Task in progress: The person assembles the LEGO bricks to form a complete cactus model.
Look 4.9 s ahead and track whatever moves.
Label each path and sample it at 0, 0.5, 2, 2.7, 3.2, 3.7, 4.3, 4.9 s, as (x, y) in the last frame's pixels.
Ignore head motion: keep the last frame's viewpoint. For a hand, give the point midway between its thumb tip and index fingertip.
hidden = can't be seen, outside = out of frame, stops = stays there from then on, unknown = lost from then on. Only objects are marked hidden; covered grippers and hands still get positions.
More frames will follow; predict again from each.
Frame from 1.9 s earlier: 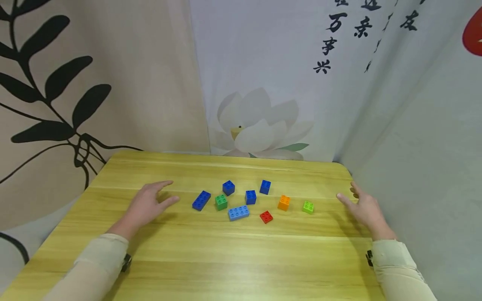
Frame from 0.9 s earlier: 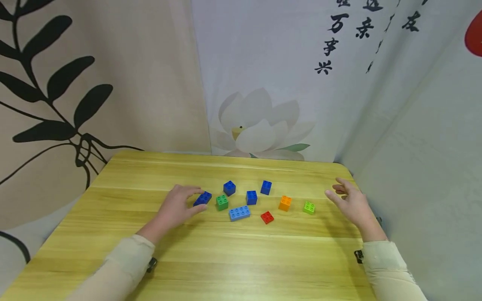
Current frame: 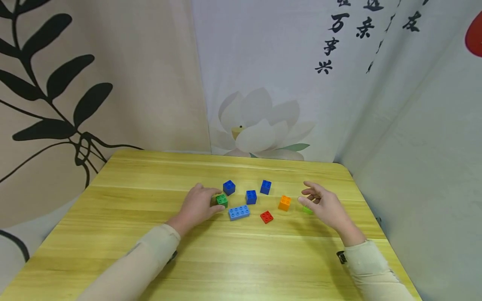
green square brick: (222, 201) (221, 203) (232, 222) stops
light blue long brick: (239, 213) (239, 213) (239, 213) (242, 211) (244, 212) (247, 213) stops
left hand: (219, 200) (217, 202) (228, 222) stops
right hand: (296, 189) (292, 192) (254, 207) (236, 209) (239, 210) (242, 213) stops

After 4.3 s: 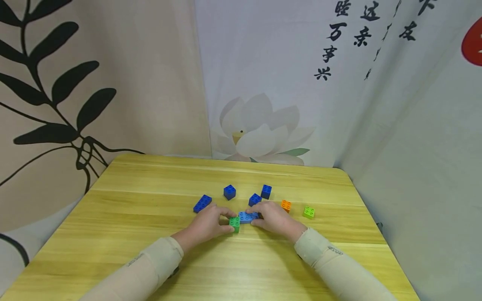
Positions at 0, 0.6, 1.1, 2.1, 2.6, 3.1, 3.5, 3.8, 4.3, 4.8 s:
right hand: (244, 217) (243, 218) (243, 218) (243, 218) (243, 218) (244, 217) (243, 213) (239, 215) (235, 218) (234, 220)

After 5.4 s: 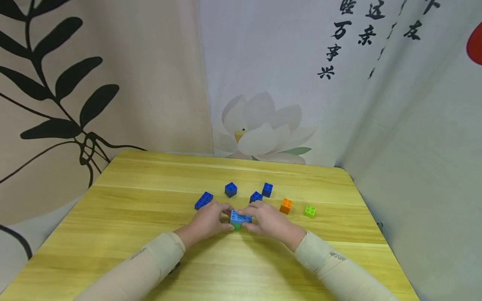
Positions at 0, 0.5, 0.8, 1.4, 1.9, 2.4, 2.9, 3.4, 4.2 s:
right hand: (236, 220) (236, 220) (238, 221) (239, 220) (239, 220) (239, 220) (257, 207) (302, 200) (308, 209)

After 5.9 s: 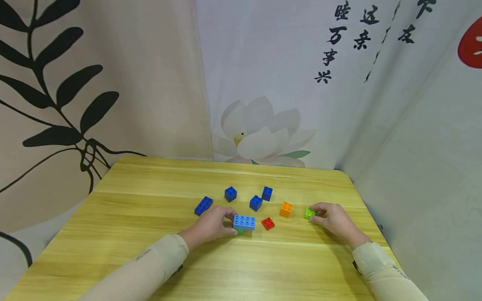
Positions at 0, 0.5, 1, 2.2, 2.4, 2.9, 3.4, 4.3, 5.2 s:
lime green square brick: (310, 214) (310, 213) (309, 212) (305, 210) (303, 209) (299, 208) (297, 207) (294, 209) (281, 210)
right hand: (305, 214) (306, 213) (305, 211) (301, 210) (299, 209) (295, 208) (293, 208) (290, 209) (277, 210)

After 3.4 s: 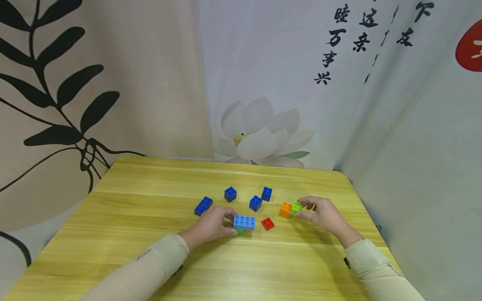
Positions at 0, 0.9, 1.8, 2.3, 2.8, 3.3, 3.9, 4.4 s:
lime green square brick: (297, 207) (294, 209) (281, 210) (273, 211) (262, 213) (250, 216) (242, 216) (238, 217)
right hand: (293, 208) (289, 209) (277, 211) (269, 213) (257, 214) (244, 217) (237, 216) (233, 218)

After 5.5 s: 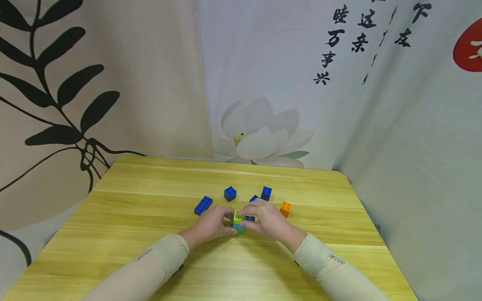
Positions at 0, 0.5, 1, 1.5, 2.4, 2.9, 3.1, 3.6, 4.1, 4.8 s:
dark blue long brick: (203, 206) (203, 206) (203, 206) (203, 206) (203, 206) (203, 206) (203, 206) (205, 205) (206, 205) (221, 202)
left hand: (232, 228) (232, 228) (233, 228) (233, 227) (233, 228) (214, 206) (206, 203) (204, 205) (203, 205) (219, 202)

